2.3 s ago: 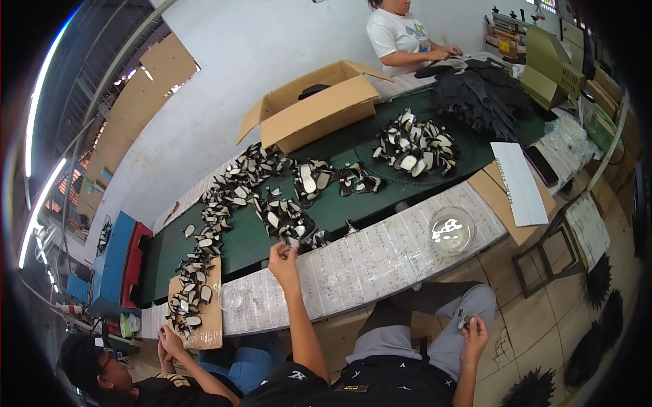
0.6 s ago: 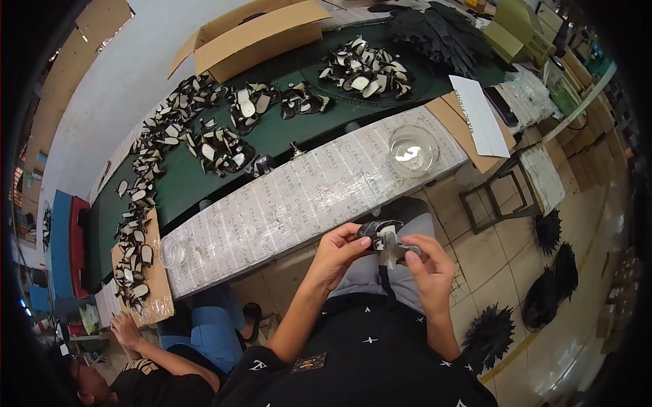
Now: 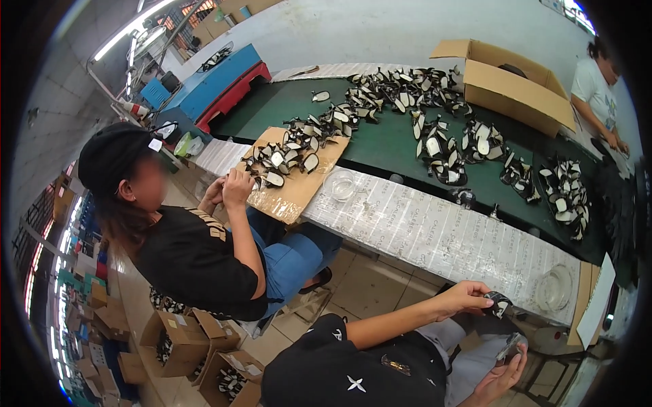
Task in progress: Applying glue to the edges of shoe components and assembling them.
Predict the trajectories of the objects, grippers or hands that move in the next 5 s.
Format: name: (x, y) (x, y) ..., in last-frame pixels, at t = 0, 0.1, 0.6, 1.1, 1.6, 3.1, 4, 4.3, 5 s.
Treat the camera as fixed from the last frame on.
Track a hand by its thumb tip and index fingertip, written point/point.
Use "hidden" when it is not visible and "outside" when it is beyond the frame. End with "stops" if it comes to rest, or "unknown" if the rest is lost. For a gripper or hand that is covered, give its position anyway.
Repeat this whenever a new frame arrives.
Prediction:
small gray glue applicator: (511, 347) (510, 347) (512, 337) (514, 331) (519, 329) (521, 341) (524, 357) (506, 363) hidden
black and white shoe heel: (497, 303) (499, 305) (506, 309) (502, 318) (500, 321) (504, 318) (502, 329) (504, 349) (510, 379)
left hand: (490, 303)/(493, 299) (491, 302)/(495, 299) (497, 303)/(500, 300) (495, 316)/(499, 311) (492, 320)/(498, 314) (497, 310)/(499, 310) (498, 311)/(505, 314) (503, 326)/(512, 336) (518, 357)/(517, 367)
right hand: (520, 357)/(523, 344) (520, 357)/(522, 345) (520, 348)/(523, 339) (509, 343)/(521, 336) (510, 340)/(523, 333) (518, 350)/(529, 344) (524, 367)/(531, 361) (513, 370)/(515, 363) (492, 365)/(491, 361)

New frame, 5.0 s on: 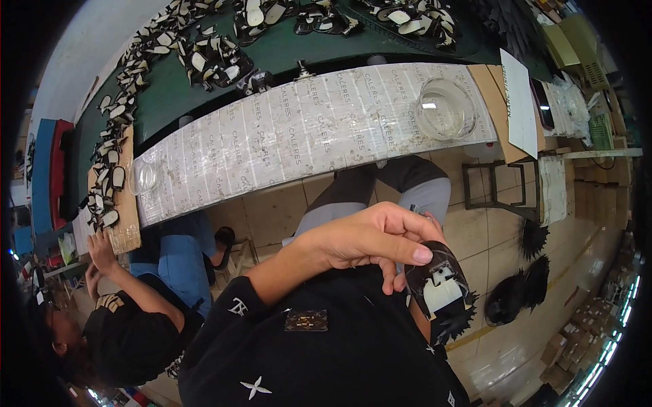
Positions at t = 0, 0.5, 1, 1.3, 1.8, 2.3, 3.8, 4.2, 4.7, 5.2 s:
small gray glue applicator: hidden hidden (421, 215) (418, 217) (414, 218) (409, 215) (422, 219) (422, 218) (457, 221) (434, 176)
black and white shoe heel: (437, 282) (434, 275) (428, 284) (408, 243) (461, 67) hidden hidden hidden hidden hidden
black and white shoe heel: hidden hidden hidden hidden hidden hidden (314, 124) (345, 134) (396, 168) (407, 166)
left hand: (427, 252)/(441, 253) (423, 254)/(438, 251) (409, 254)/(436, 256) (395, 239)/(441, 232) (431, 61)/(433, 49) (230, 40)/(201, 35) (320, 122)/(319, 114) (337, 114)/(348, 121) (390, 170)/(398, 159) (396, 168)/(400, 165)
right hand: (429, 220)/(426, 214) (431, 223)/(427, 217) (429, 222)/(427, 215) (427, 221)/(425, 215) (428, 220)/(423, 213) (421, 217)/(417, 210) (434, 226)/(430, 218) (433, 223)/(430, 216) (472, 232)/(471, 217) (435, 194)/(445, 178)

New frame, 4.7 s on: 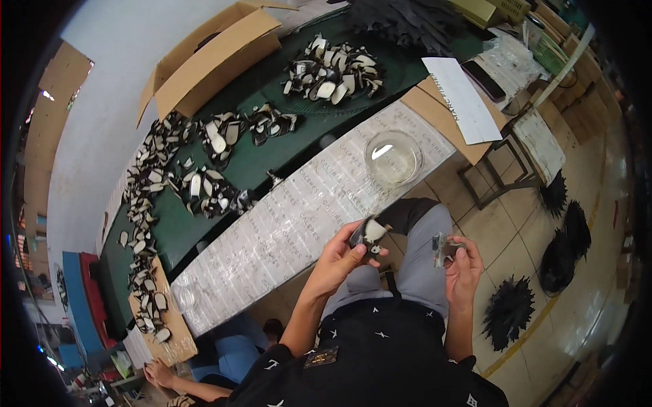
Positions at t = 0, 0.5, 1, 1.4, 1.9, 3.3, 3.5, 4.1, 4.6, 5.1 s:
small gray glue applicator: (443, 248) (396, 231) (395, 221) (397, 228) (392, 236) (392, 244) (402, 236) (399, 237) (397, 239) (423, 249)
black and white shoe heel: (370, 235) (378, 228) (369, 216) (376, 227) (377, 238) (371, 238) (371, 238) (375, 244) (378, 251) (379, 273)
left hand: (363, 241)/(370, 225) (368, 236)/(373, 230) (364, 222)/(367, 219) (369, 235)/(371, 232) (373, 247)/(372, 242) (362, 244)/(365, 243) (359, 242)/(364, 242) (366, 250)/(367, 247) (374, 263)/(371, 256) (363, 279)/(370, 272)
right hand: (461, 250)/(455, 238) (404, 244)/(405, 228) (412, 221)/(406, 208) (411, 232)/(408, 217) (405, 246)/(401, 233) (400, 249)/(400, 233) (409, 244)/(411, 229) (411, 241)/(409, 227) (406, 250)/(405, 237) (438, 252)/(437, 240)

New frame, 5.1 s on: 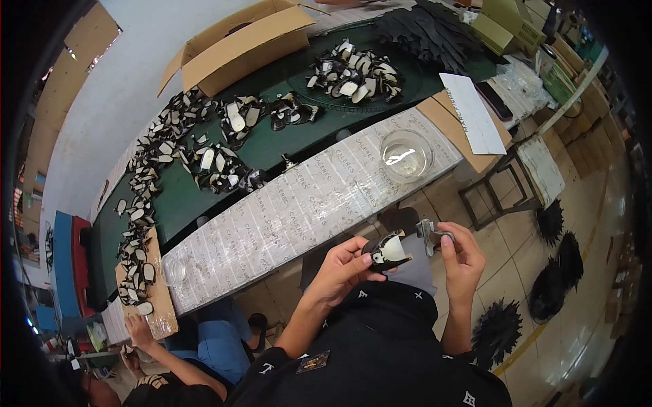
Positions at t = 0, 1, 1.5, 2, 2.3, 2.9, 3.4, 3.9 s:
small gray glue applicator: (430, 234) (437, 220) (425, 218) (436, 242) (432, 265) (441, 276) (421, 262) (404, 243)
black and white shoe heel: (287, 163) (287, 163) (287, 165) (302, 188) (301, 196) (340, 260) (377, 253) (364, 234)
left hand: (370, 255)/(376, 251) (297, 85)/(287, 62) (288, 158)/(285, 152) (302, 182)/(290, 176) (305, 195)/(298, 190) (335, 268)/(325, 235) (369, 261)/(367, 237) (351, 239)/(359, 222)
right hand: (444, 238)/(444, 226) (452, 216)/(446, 209) (442, 212)/(434, 206) (452, 238)/(445, 231) (451, 261)/(443, 252) (460, 274)/(453, 264) (439, 259)/(432, 250) (418, 249)/(417, 232)

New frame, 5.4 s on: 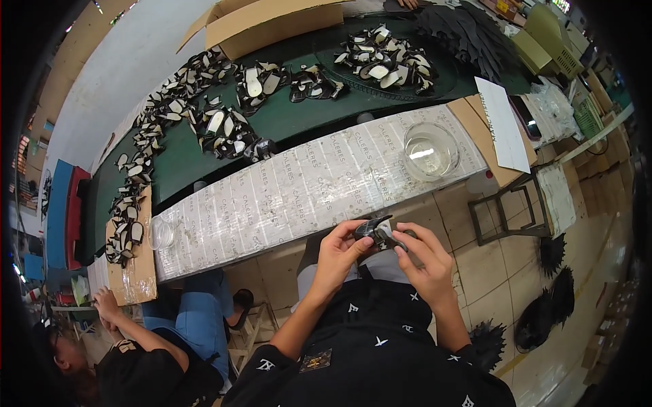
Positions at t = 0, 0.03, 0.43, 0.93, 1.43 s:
small gray glue applicator: (390, 236) (390, 236) (398, 227) (411, 235) (392, 245)
right hand: (402, 248)/(401, 233) (401, 248)/(400, 233) (405, 244)/(406, 228) (421, 243)/(425, 226) (402, 251)/(403, 234)

